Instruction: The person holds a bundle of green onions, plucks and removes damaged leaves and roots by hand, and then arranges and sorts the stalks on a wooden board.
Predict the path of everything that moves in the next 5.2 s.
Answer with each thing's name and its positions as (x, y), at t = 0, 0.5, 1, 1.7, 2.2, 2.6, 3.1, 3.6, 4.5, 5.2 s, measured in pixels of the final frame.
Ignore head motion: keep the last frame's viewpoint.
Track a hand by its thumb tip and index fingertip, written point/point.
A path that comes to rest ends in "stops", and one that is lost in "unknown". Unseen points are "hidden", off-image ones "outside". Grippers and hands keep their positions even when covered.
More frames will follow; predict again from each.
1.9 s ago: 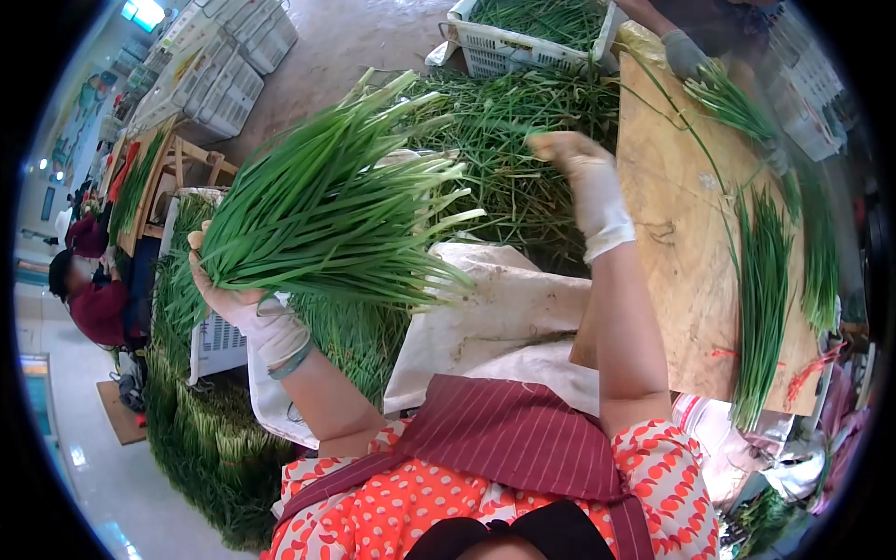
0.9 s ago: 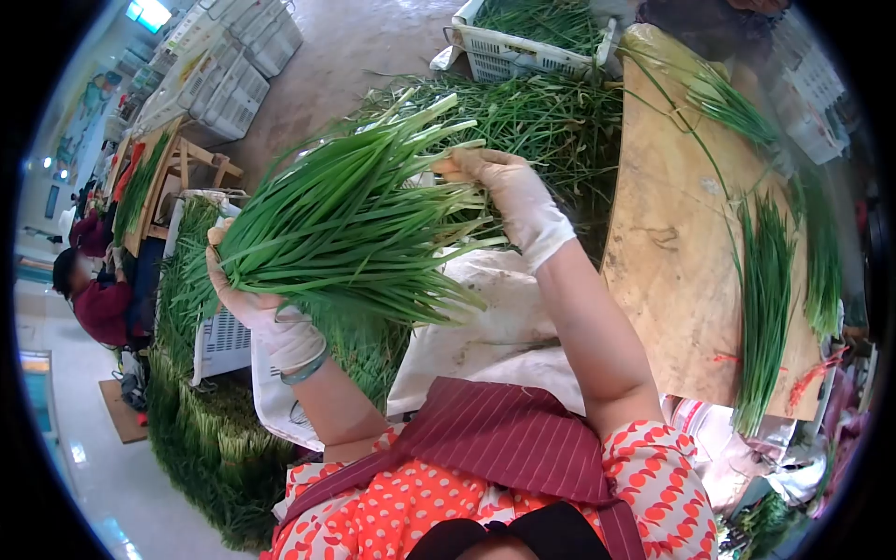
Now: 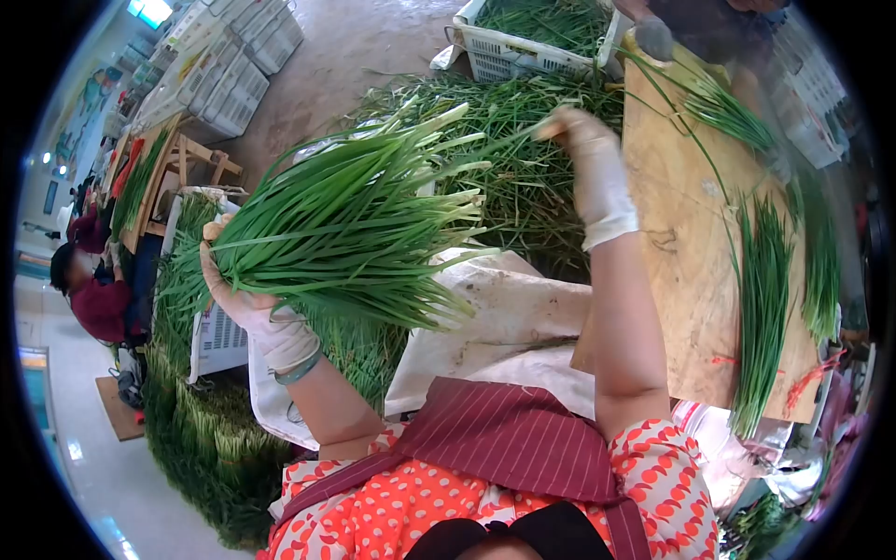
bundle of green onions: (340, 224) (339, 230) (339, 229) (313, 210) (309, 221) (314, 219) (312, 187) (314, 174) (302, 169) (312, 175)
left hand: (204, 250)/(206, 232) (208, 247)/(209, 230) (208, 253)/(207, 231) (181, 266)/(181, 245) (173, 285)/(182, 280) (180, 261)/(187, 244) (186, 227)/(189, 211) (187, 205)/(190, 192) (187, 196)/(193, 184) (198, 204)/(186, 188)
right hand: (565, 111)/(547, 115) (434, 142)/(427, 140) (555, 126)/(559, 122) (447, 246)/(457, 222) (547, 187)/(536, 167) (456, 217)/(460, 181) (538, 200)/(538, 176) (429, 283)/(424, 275) (397, 273)/(398, 267) (413, 212)/(412, 211)

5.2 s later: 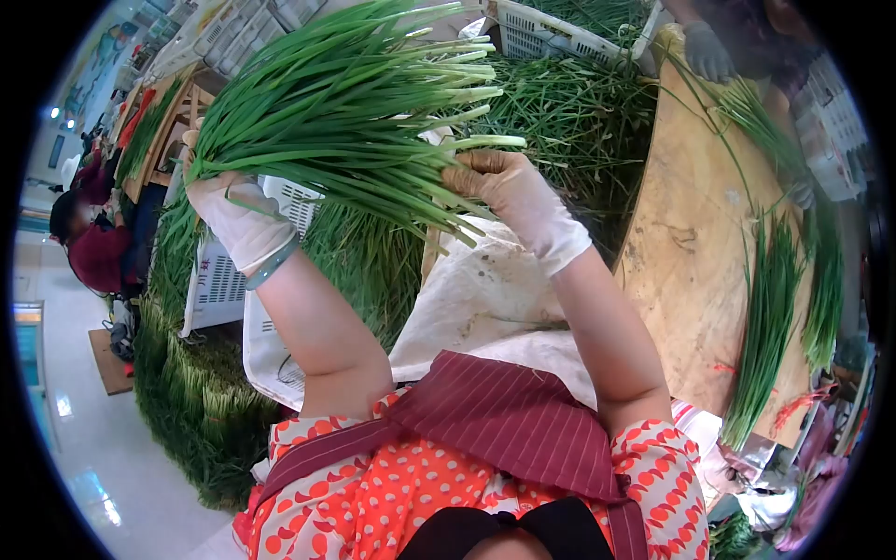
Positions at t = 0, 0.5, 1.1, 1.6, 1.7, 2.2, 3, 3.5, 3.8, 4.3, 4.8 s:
bundle of green onions: (333, 123) (343, 128) (358, 134) (364, 136) (363, 136) (344, 148) (350, 151) (338, 152) (338, 133) (384, 49) (570, 60)
left hand: (207, 145)/(195, 128) (200, 169)/(197, 148) (207, 181)/(214, 147) (209, 184)/(210, 151) (205, 183)/(207, 156) (203, 189)/(205, 161) (209, 181)/(212, 161) (200, 186)/(202, 163) (187, 167)/(199, 136) (199, 45)/(234, 4) outside
right hand: (443, 168)/(440, 168) (473, 156)/(490, 136) (478, 148)/(464, 156) (496, 146)/(480, 154) (500, 145)/(481, 151) (573, 142)/(579, 127) (505, 132)/(485, 142) (574, 128)/(570, 108) (599, 182)/(600, 160) (539, 148)/(527, 127) (629, 192)/(592, 184)

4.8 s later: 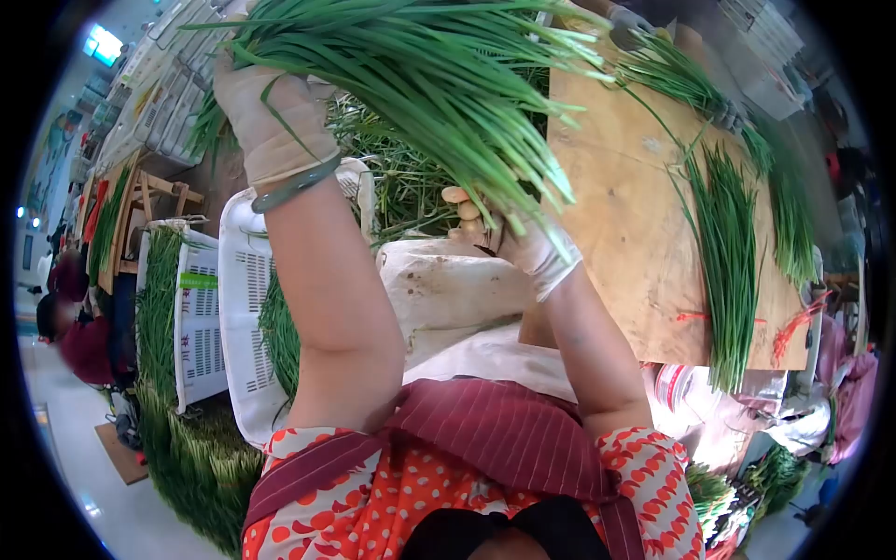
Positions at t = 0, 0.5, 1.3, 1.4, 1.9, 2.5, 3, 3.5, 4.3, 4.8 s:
bundle of green onions: (406, 77) (403, 46) (534, 195) (534, 197) (525, 204) (541, 199) (591, 203) (597, 198) (491, 142) (505, 126)
left hand: (239, 40)/(251, 15) outside (446, 145)/(455, 136) (446, 148)/(455, 138) (436, 150)/(447, 142) (503, 82)/(512, 80) (575, 91)/(575, 96) (621, 258)/(588, 198) (510, 172)/(488, 154) (521, 150)/(504, 131)
right hand: (495, 175)/(461, 181) (581, 157)/(575, 136) (631, 109)/(619, 92) (608, 129)/(597, 111) (651, 118)/(647, 115) (638, 212)/(636, 201) (661, 267)/(671, 255) (624, 271)/(672, 227) (523, 186)/(527, 167) (553, 159)/(550, 144)

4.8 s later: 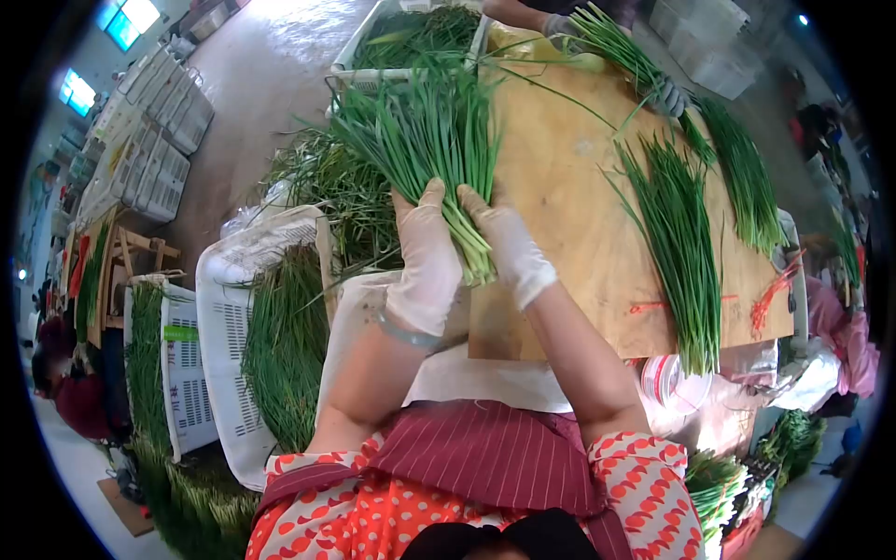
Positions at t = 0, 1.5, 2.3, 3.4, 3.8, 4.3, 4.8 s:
bundle of green onions: (431, 157) (525, 214) stops
left hand: (435, 178)/(420, 163) (517, 293)/(536, 255) (539, 287)/(547, 263) (545, 297)/(544, 279) (542, 298)/(533, 280) (545, 295)/(562, 261) (542, 301)/(544, 278)
right hand: (463, 181)/(465, 167) (591, 209)/(586, 195) (596, 216)/(594, 208) (473, 152)/(470, 152) (462, 45)/(437, 17) (531, 187)/(541, 168) (528, 158)/(521, 147)

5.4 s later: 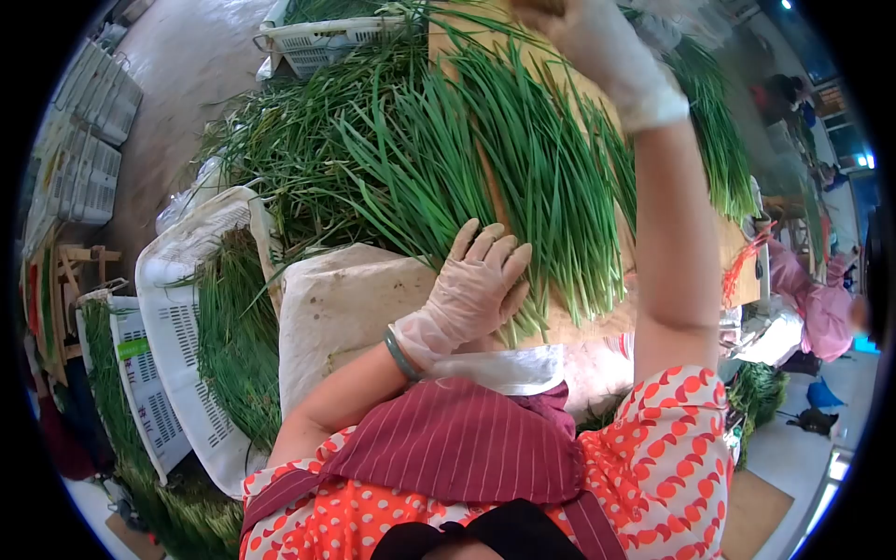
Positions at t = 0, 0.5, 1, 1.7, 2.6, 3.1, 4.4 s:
left hand: (520, 285)/(529, 248) (520, 287)/(545, 256) (518, 292)/(532, 271) (527, 290)/(533, 258) (521, 290)/(526, 270) (519, 284)/(517, 275) (522, 282)/(519, 275)
right hand: (505, 1)/outside (556, 144)/(559, 153) (533, 122)/(515, 109) (603, 220)/(616, 199) (578, 222)/(592, 197) (562, 273)/(574, 243) (600, 264)/(600, 259)

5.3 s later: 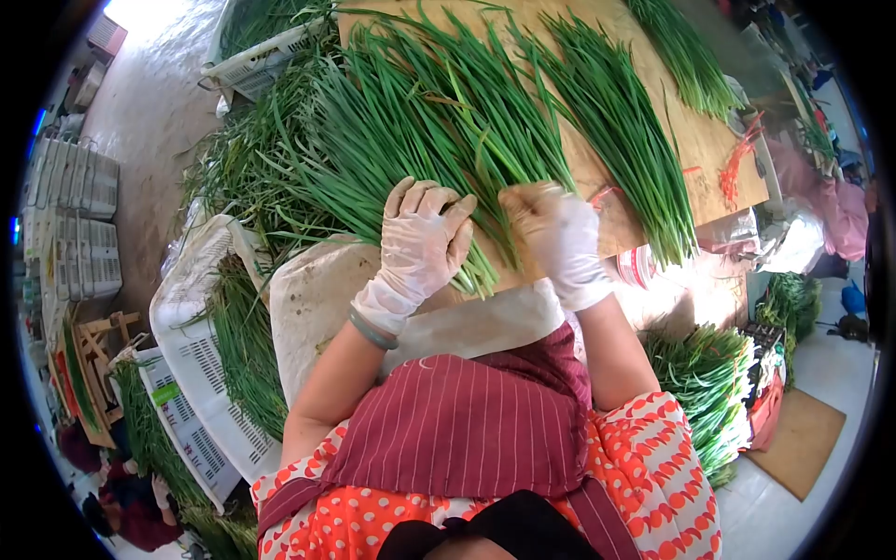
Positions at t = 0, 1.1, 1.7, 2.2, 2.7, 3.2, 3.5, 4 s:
left hand: (464, 222)/(471, 202) (463, 231)/(477, 209) (466, 225)/(473, 194) (465, 225)/(477, 200) (462, 223)/(471, 207) (464, 221)/(480, 199) (475, 226)/(499, 188) (479, 230)/(487, 206)
right hand: (509, 197)/(515, 192) (490, 238)/(489, 217) (508, 195)/(513, 186) (536, 171)/(539, 164) (524, 191)/(534, 187) (523, 195)/(532, 187) (532, 194)/(533, 189) (500, 176)/(489, 167)

